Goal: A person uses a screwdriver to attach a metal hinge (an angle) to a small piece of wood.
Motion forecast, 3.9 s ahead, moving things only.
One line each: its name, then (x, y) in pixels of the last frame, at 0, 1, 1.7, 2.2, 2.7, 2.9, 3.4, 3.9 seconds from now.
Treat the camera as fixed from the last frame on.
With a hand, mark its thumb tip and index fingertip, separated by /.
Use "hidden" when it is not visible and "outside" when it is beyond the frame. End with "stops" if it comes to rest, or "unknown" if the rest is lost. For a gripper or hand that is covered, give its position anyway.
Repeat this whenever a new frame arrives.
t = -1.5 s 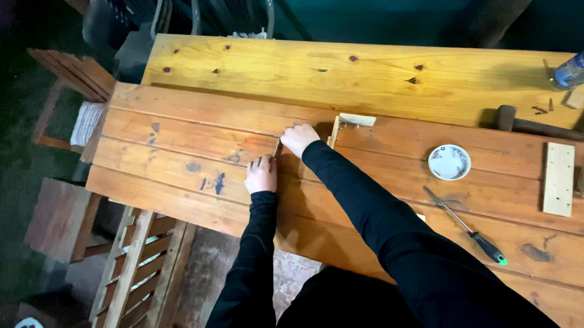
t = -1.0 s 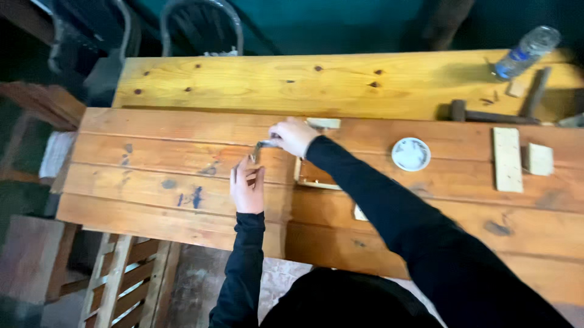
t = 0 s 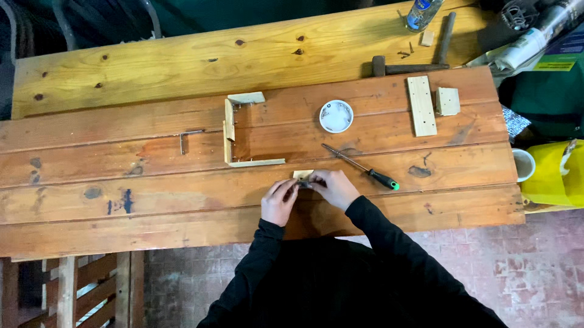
metal angle bracket: (304, 183) (309, 169) stops
small wooden block with holes: (304, 177) (317, 172) (316, 171) (315, 172) stops
left hand: (298, 186)/(297, 181) (309, 177)/(302, 166) (308, 179)/(309, 167) stops
right hand: (309, 186)/(310, 183) (312, 177)/(316, 176) stops

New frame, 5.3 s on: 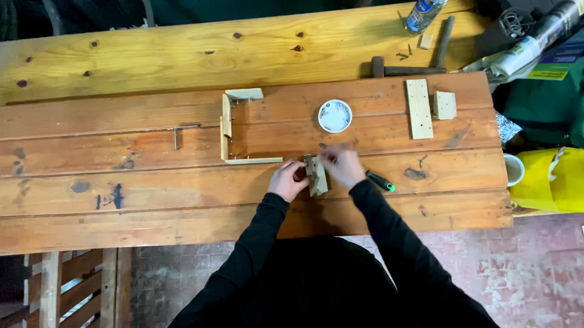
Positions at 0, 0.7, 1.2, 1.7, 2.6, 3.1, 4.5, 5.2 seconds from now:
screwdriver with black and green handle: (372, 177) (372, 177) (372, 177) (372, 177) (372, 177) (372, 177) (332, 173) (329, 172)
right hand: (322, 157)/(323, 156) (330, 120)/(334, 115) (320, 179)/(316, 175) (312, 177)/(310, 176) (313, 178)/(313, 176) (313, 178)/(315, 176) (329, 171)/(340, 165) (323, 170)/(331, 164)

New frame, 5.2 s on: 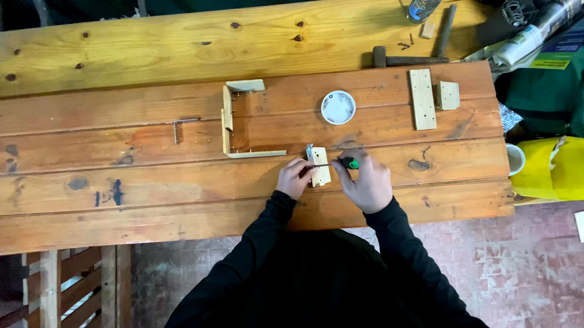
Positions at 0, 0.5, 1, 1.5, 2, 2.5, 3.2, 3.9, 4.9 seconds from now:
screwdriver with black and green handle: (339, 163) (326, 158) (325, 156) (321, 161) (324, 162) (319, 161) stops
right hand: (332, 161)/(340, 155) (330, 156)/(325, 146) (315, 161)/(325, 145) (318, 159)/(328, 156) (318, 168)/(337, 157) (307, 163)/(334, 159) (335, 165)/(328, 160) (327, 160)/(327, 159) (331, 155)/(337, 170)

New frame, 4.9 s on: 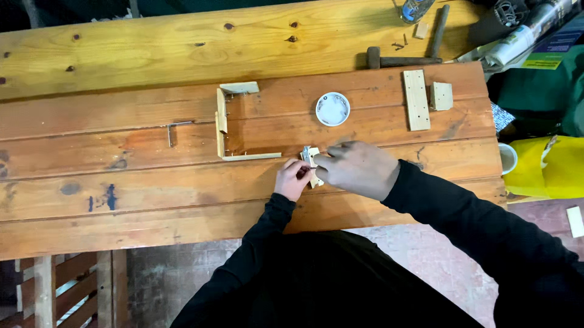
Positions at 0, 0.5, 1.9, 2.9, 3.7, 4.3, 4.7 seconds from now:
screwdriver with black and green handle: (316, 167) (315, 162) (314, 164) (368, 167) stops
left hand: (312, 170)/(310, 167) (314, 171)/(309, 168) (314, 171)/(308, 170) (313, 170)/(308, 168) (319, 179)/(295, 147) (319, 180)/(303, 145) (320, 180)/(303, 146)
right hand: (329, 158)/(335, 173) (332, 150)/(336, 165) (329, 153)/(333, 164) (370, 168)/(377, 165) (360, 122)/(362, 120) (337, 130)/(337, 128) (314, 156)/(312, 153)

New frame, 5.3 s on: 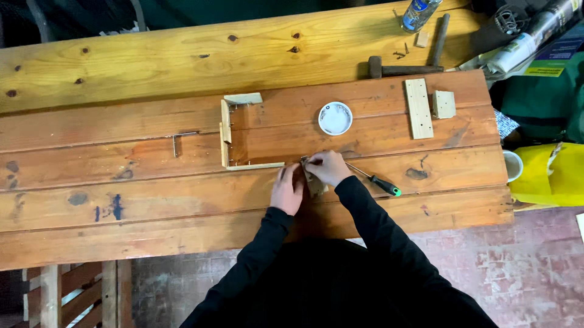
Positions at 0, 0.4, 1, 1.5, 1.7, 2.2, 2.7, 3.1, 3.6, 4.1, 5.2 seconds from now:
screwdriver with black and green handle: (369, 177) (369, 177) (369, 178) (361, 160) (336, 162) (330, 163) (324, 159) (315, 156) (315, 156) (319, 160) (320, 156)
left hand: (299, 181)/(298, 163) (301, 171)/(302, 163) (304, 167)/(304, 163) stops
right hand: (306, 166)/(308, 164) (305, 167)/(308, 164) (376, 197)/(382, 182) (359, 161)/(370, 146) (330, 162)/(337, 153) (323, 162)/(330, 153) (319, 161)/(322, 149) (315, 154)/(313, 148) (309, 153)/(323, 150) (307, 165)/(325, 154) (320, 159)/(323, 150)

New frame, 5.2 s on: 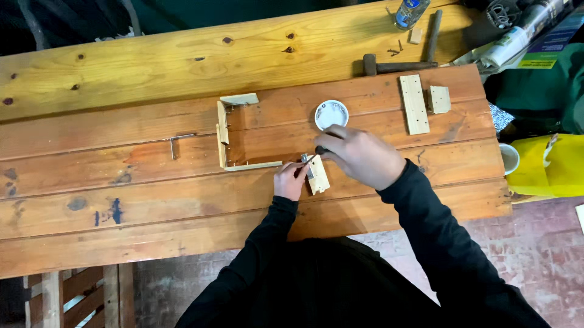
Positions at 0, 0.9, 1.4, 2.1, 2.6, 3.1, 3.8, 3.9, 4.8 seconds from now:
metal angle bracket: (308, 167) (307, 167) (308, 169) (308, 168) (307, 167) (308, 172) (309, 165) (308, 169) (324, 183)
small wooden block with holes: (318, 175) (317, 177) (316, 178) (315, 178) (316, 178) (316, 180) (316, 177) (315, 179) (322, 195)
screwdriver with black and green handle: (318, 151) (311, 159) (315, 156) (314, 158) (316, 158) (310, 162) (317, 154) (316, 157) (406, 167)
left hand: (307, 165)/(303, 165) (306, 165)/(303, 165) (306, 165)/(304, 164) (308, 167)/(306, 167) (308, 169)/(305, 168) (307, 167)/(304, 168) (308, 167)/(306, 167) (308, 166)/(305, 167) (324, 184)/(324, 179)
right hand: (319, 154)/(321, 145) (310, 161)/(321, 153) (311, 159)/(327, 150) (315, 150)/(334, 150) (315, 145)/(345, 157) (309, 158)/(321, 147) (317, 160)/(323, 152) (313, 157)/(329, 151) (410, 177)/(420, 171)

